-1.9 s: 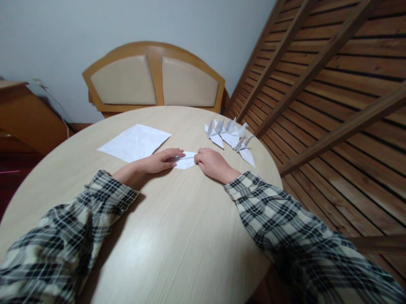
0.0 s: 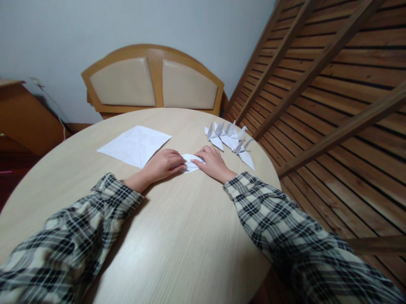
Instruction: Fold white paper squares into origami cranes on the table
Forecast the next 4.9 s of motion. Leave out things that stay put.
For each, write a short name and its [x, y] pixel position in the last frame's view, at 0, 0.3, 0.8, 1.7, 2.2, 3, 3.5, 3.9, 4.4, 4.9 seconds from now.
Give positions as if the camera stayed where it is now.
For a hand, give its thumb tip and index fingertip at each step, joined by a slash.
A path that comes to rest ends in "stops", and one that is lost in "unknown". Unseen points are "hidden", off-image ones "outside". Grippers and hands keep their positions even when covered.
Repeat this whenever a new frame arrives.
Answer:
left hand: [185, 168]/[185, 166] [185, 168]/[185, 152] [183, 163]/[187, 157] [183, 165]/[186, 163] [184, 165]/[185, 154] [186, 167]/[183, 157] [186, 168]/[176, 160] [186, 168]/[173, 161] [183, 163]/[177, 157] [178, 158]/[179, 159]
right hand: [192, 161]/[194, 158] [191, 163]/[192, 159] [192, 160]/[186, 156] [190, 164]/[189, 164] [189, 167]/[187, 165] [188, 169]/[191, 165] [188, 170]/[189, 156] [188, 170]/[192, 159] [190, 159]/[193, 158] [194, 160]/[189, 158]

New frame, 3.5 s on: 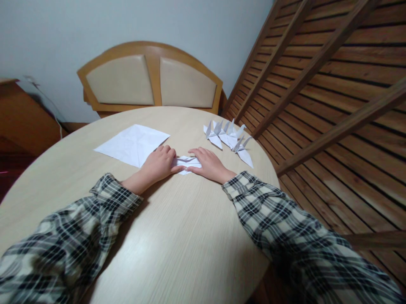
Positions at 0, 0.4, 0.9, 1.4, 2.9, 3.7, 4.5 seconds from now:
left hand: [185, 167]/[175, 159] [185, 167]/[171, 160] [182, 162]/[176, 156] [176, 157]/[178, 158] [185, 173]/[180, 169] [183, 165]/[181, 162] [184, 164]/[184, 155]
right hand: [186, 169]/[187, 155] [186, 169]/[191, 158] [189, 158]/[192, 157] [193, 159]/[187, 156] [192, 170]/[192, 168] [189, 162]/[192, 164] [191, 164]/[189, 152]

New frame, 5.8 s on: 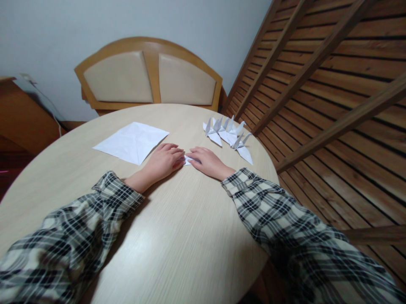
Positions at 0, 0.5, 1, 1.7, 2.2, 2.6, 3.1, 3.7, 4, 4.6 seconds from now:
right hand: [190, 160]/[185, 156] [184, 169]/[183, 153] [183, 171]/[183, 153] [189, 164]/[185, 154] [189, 163]/[188, 162] [190, 163]/[188, 162] [190, 162]/[188, 163] [189, 155]/[190, 158] [188, 156]/[188, 157] [187, 159]/[187, 157]

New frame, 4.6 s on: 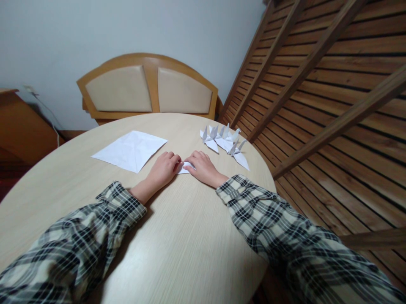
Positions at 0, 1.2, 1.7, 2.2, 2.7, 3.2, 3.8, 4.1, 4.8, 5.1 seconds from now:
partly folded white paper crane: [183, 169] [186, 168] [176, 145] [178, 157] [178, 158] [178, 158] [180, 157] [181, 159] [183, 162] [184, 164]
left hand: [181, 163]/[179, 164] [188, 167]/[183, 167] [171, 147]/[172, 156] [181, 153]/[184, 160] [181, 150]/[186, 160] [182, 158]/[183, 161] [185, 159]/[184, 162] [189, 165]/[190, 168] [184, 157]/[184, 165] [187, 161]/[185, 170]
right hand: [184, 166]/[185, 164] [186, 163]/[187, 166] [192, 154]/[188, 149] [186, 164]/[177, 159] [186, 163]/[179, 159] [188, 162]/[181, 159] [188, 153]/[192, 160] [184, 155]/[187, 168] [184, 155]/[191, 167] [185, 157]/[192, 166]

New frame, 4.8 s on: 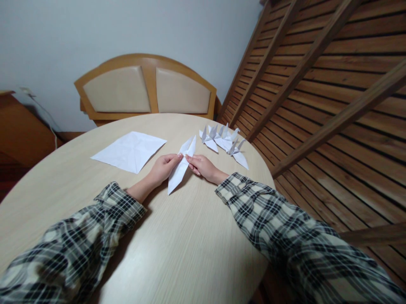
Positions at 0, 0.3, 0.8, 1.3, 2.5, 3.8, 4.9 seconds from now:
left hand: [184, 157]/[184, 166] [187, 162]/[185, 170] [189, 164]/[184, 174] [189, 164]/[184, 174] [183, 159]/[180, 169] [186, 163]/[187, 164] [184, 159]/[184, 164]
right hand: [184, 155]/[190, 168] [185, 158]/[192, 166] [187, 150]/[192, 165] [192, 146]/[195, 160] [190, 148]/[190, 157] [186, 158]/[188, 165] [186, 157]/[189, 164]

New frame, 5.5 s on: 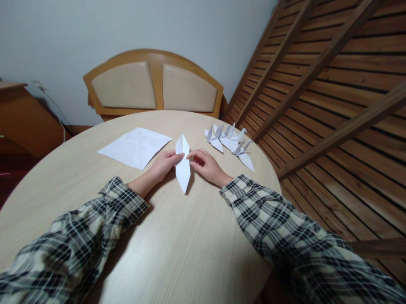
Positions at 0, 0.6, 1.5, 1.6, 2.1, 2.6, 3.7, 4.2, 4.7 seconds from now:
partly folded white paper crane: [183, 162] [187, 164] [189, 162] [188, 162] [189, 162] [188, 165] [188, 172] [190, 173] [187, 164]
left hand: [186, 158]/[182, 161] [187, 158]/[185, 162] [189, 159]/[188, 163] [189, 160]/[188, 163] [189, 157]/[185, 164] [188, 158]/[184, 166] [192, 163]/[188, 173] [195, 169]/[193, 175] [188, 159]/[188, 163]
right hand: [190, 163]/[187, 159] [191, 159]/[192, 163] [190, 157]/[194, 155] [190, 158]/[193, 153] [190, 157]/[195, 163] [189, 159]/[194, 165] [188, 156]/[193, 166] [193, 150]/[196, 161] [187, 158]/[193, 168]

